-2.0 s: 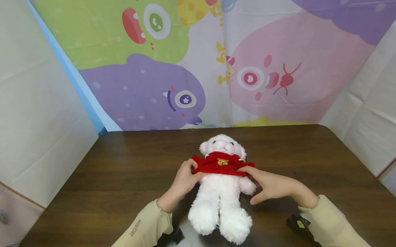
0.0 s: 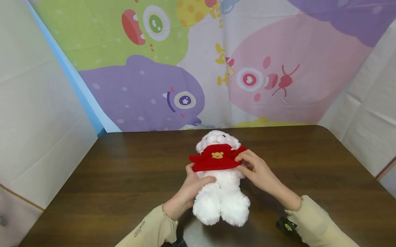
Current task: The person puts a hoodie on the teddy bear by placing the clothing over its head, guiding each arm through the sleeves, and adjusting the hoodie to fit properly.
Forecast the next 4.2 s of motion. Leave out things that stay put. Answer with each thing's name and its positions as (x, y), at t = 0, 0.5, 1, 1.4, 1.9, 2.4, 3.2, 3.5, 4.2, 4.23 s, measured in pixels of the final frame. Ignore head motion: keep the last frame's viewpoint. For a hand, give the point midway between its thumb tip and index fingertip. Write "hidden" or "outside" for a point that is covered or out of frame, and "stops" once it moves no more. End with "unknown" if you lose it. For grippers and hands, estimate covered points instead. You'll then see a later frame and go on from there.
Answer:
white teddy bear: (221, 177) (218, 174) (214, 169) (209, 167) (214, 173) (219, 172) (219, 173) (218, 173) (223, 176) (223, 176)
red hoodie with bear patch: (217, 158) (217, 156) (218, 150) (212, 151) (213, 157) (218, 154) (216, 154) (216, 155) (223, 158) (223, 158)
left hand: (204, 166) (201, 164) (197, 159) (192, 158) (195, 166) (199, 162) stops
right hand: (231, 163) (233, 161) (236, 160) (227, 167) (229, 170) (239, 158) (233, 158) (234, 162) stops

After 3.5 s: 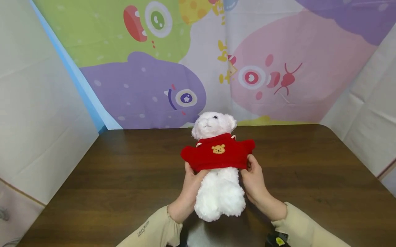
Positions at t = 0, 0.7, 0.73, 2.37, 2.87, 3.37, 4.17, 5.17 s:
white teddy bear: (219, 172) (224, 174) (224, 174) (222, 171) (220, 173) (214, 167) (222, 183) (223, 185)
red hoodie with bear patch: (217, 153) (224, 156) (224, 156) (221, 154) (223, 154) (218, 150) (222, 166) (220, 166)
left hand: (202, 157) (202, 158) (202, 159) (203, 156) (202, 155) (199, 155) (201, 162) (196, 167)
right hand: (235, 161) (233, 163) (234, 163) (233, 165) (231, 167) (228, 168) (232, 174) (208, 169)

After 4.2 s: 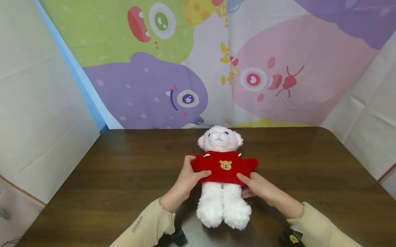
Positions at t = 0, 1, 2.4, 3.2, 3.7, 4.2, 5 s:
white teddy bear: (223, 184) (225, 186) (221, 184) (218, 184) (214, 184) stops
red hoodie with bear patch: (223, 167) (222, 167) (219, 166) (217, 166) stops
left hand: (202, 162) (197, 167) (189, 160) (193, 155) (191, 154) (188, 155) (228, 161)
right hand: (233, 176) (210, 169) (216, 164) (208, 171) (198, 179) (237, 150) (232, 162)

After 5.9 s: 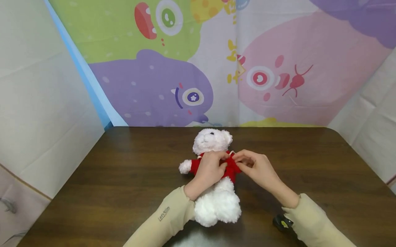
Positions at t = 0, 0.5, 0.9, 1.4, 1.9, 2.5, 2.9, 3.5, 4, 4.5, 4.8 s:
white teddy bear: (217, 185) (219, 185) (219, 185) (220, 184) (222, 185) (221, 185) (225, 184) (227, 184) (228, 185) (230, 183) (229, 180)
red hoodie with bear patch: (219, 168) (219, 168) (219, 167) (224, 164) (221, 168) (220, 169) (226, 167) (226, 166) (228, 167) (229, 166) (228, 162)
left hand: (225, 158) (226, 157) (228, 159) (227, 159) (240, 156) (232, 159) (228, 164) (208, 170) (207, 176) (208, 177) (212, 173)
right hand: (231, 160) (235, 159) (242, 154) (249, 151) (243, 156) (248, 153) (245, 156) (236, 169) (243, 175) (245, 175) (239, 173)

